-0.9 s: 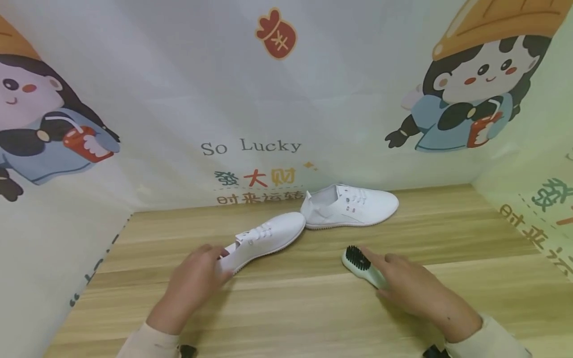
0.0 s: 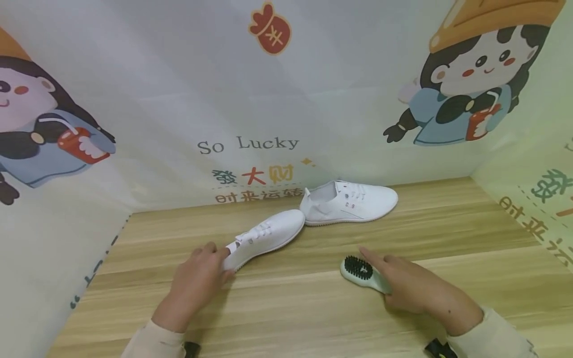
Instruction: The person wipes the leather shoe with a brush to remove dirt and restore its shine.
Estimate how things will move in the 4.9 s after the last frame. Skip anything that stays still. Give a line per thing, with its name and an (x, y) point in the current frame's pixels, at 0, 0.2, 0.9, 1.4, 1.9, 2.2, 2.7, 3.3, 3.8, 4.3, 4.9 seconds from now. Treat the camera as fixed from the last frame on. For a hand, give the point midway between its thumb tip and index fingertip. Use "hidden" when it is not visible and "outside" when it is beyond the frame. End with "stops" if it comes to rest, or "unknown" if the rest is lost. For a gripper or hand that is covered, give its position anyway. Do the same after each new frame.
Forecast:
white lace-up leather shoe: (259, 240) (259, 240) (264, 252) (279, 268) (292, 283) (304, 291) (313, 315) (309, 298) (309, 282) stops
pale green shoe brush with black bristles: (365, 273) (367, 276) (368, 283) (363, 295) (357, 307) (348, 315) (353, 284) (355, 270) (347, 258) (344, 263) (330, 280)
left hand: (229, 261) (227, 263) (229, 270) (238, 281) (249, 288) (256, 297) (263, 308) (261, 284) (261, 269) (267, 284) (274, 290)
right hand: (360, 265) (364, 269) (369, 286) (362, 291) (355, 301) (354, 307) (349, 277) (345, 269) (346, 253) (343, 256) (332, 269)

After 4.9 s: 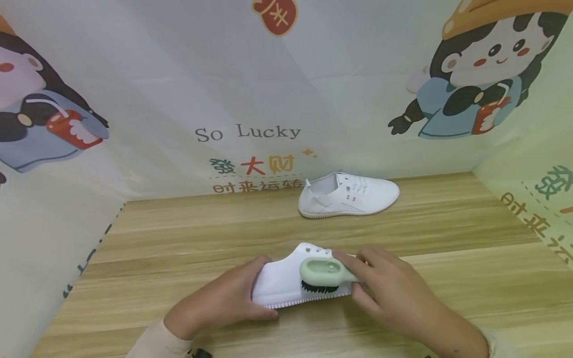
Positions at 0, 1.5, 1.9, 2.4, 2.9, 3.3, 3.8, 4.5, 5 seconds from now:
pale green shoe brush with black bristles: (330, 273) (312, 274) (331, 269) (319, 279) (304, 285) (301, 286) (314, 278) (326, 270) (332, 268)
right hand: (333, 262) (316, 267) (332, 260) (325, 271) (311, 278) (307, 282) (317, 277) (327, 267) (332, 265)

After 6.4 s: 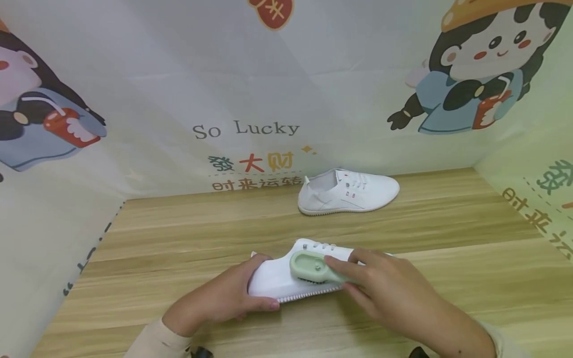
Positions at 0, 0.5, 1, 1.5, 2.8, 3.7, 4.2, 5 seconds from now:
pale green shoe brush with black bristles: (321, 268) (323, 267) (326, 266) (328, 264) (334, 261) (320, 270) (323, 269) (329, 265)
right hand: (323, 267) (326, 264) (328, 262) (331, 261) (337, 256) (324, 264) (327, 263) (333, 257)

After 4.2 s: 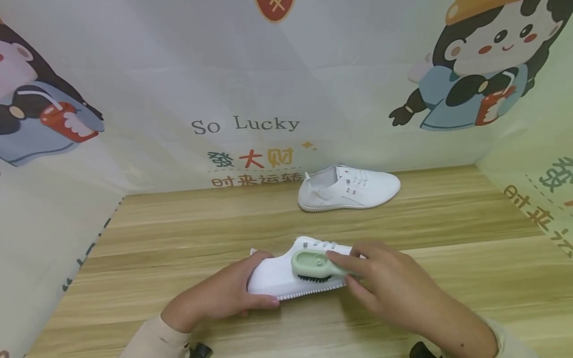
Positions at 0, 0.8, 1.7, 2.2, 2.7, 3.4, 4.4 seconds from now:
pale green shoe brush with black bristles: (322, 266) (329, 261) (331, 255) (338, 251) (348, 249) (327, 258) (328, 257)
right hand: (327, 260) (333, 254) (335, 248) (340, 244) (349, 241) (331, 252) (331, 251)

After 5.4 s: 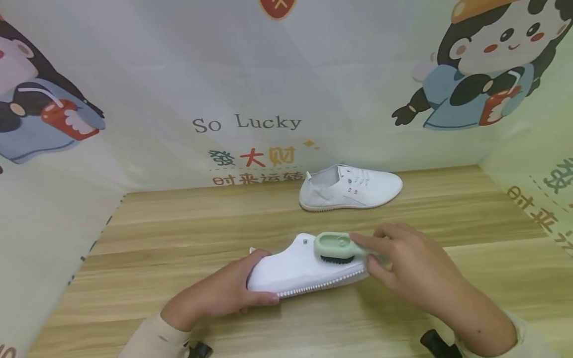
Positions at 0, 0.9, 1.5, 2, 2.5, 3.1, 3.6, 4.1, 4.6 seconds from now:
pale green shoe brush with black bristles: (346, 247) (372, 237) (359, 243) (348, 245) (335, 249) (350, 245) (367, 240) (353, 246) (336, 259)
right hand: (348, 242) (371, 232) (359, 238) (349, 241) (338, 245) (351, 241) (365, 236) (356, 242) (339, 252)

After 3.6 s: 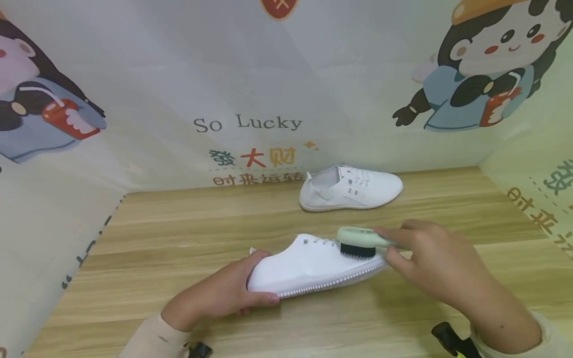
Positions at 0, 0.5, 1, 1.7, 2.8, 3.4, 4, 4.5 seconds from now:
white lace-up leather shoe: (312, 266) (312, 267) (311, 268) (311, 267) (301, 265) stops
pale green shoe brush with black bristles: (367, 241) (354, 247) (336, 259) (346, 253) (356, 245) (334, 254) (334, 253) (343, 249)
left hand: (273, 272) (273, 273) (273, 274) (272, 273) (259, 268) stops
right hand: (366, 236) (356, 242) (339, 252) (349, 244) (358, 239) (337, 248) (338, 250) (348, 241)

